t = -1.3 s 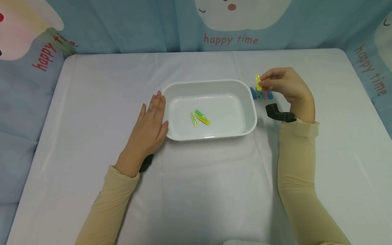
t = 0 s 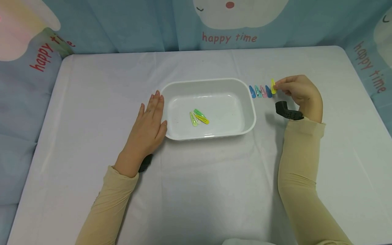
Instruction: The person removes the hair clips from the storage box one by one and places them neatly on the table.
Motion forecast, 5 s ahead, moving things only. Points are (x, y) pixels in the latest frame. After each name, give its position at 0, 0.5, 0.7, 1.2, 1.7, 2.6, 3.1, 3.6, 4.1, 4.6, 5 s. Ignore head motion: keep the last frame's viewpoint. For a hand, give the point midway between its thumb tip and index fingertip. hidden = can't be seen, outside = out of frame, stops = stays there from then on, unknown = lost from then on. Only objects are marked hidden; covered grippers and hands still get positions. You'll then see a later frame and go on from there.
right hand: (272, 85) (271, 88) (272, 88) (273, 89) (272, 89) (273, 89) (275, 86) (268, 79) (257, 76) (240, 83) (227, 90)

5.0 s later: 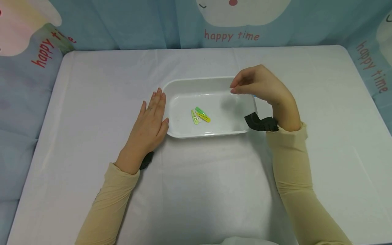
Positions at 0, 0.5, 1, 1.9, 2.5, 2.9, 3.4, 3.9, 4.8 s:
right hand: (229, 89) (219, 95) (205, 100) (199, 110) stops

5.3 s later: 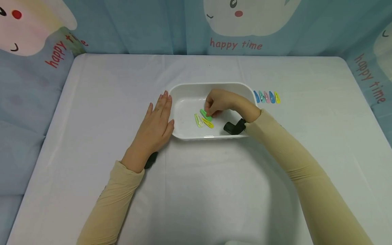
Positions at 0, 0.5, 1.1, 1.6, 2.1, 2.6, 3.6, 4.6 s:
green hair clip: (205, 114) (205, 113) (205, 113) (205, 112) (206, 110) (210, 105) (222, 100) (235, 91)
right hand: (204, 114) (204, 114) (204, 113) (204, 112) (205, 109) (209, 104) (222, 99) (235, 92)

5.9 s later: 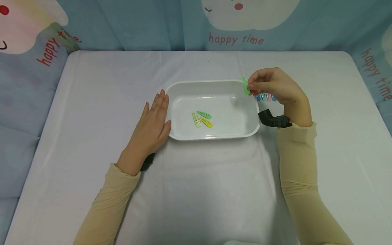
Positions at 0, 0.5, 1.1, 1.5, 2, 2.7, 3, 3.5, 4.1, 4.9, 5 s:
green hair clip: (246, 86) (250, 85) (256, 84) (259, 83) (263, 82) (270, 83) (273, 82) (278, 83) (284, 86) (284, 92) (284, 92)
right hand: (246, 86) (250, 84) (255, 83) (259, 82) (264, 82) (270, 82) (274, 82) (278, 83) (285, 86) (284, 91) (284, 91)

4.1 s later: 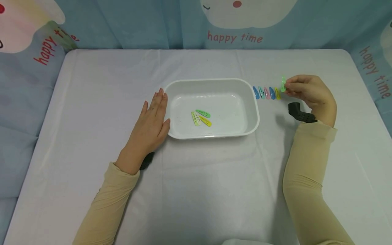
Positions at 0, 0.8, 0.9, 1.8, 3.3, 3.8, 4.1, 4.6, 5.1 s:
green hair clip: (283, 84) (283, 90) (283, 90) (283, 92) (283, 96) stops
right hand: (284, 84) (283, 89) (283, 89) (283, 91) (279, 87) (268, 85) (260, 84) (245, 88) (227, 98)

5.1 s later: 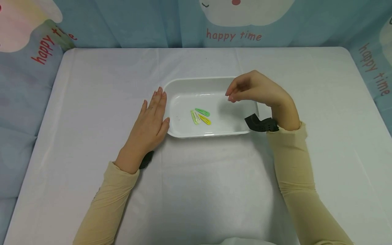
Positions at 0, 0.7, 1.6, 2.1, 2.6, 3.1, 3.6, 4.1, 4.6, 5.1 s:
right hand: (226, 96) (214, 106) (199, 109) (199, 110) (199, 115) (200, 114) (201, 114) (201, 114) (200, 111) (200, 108)

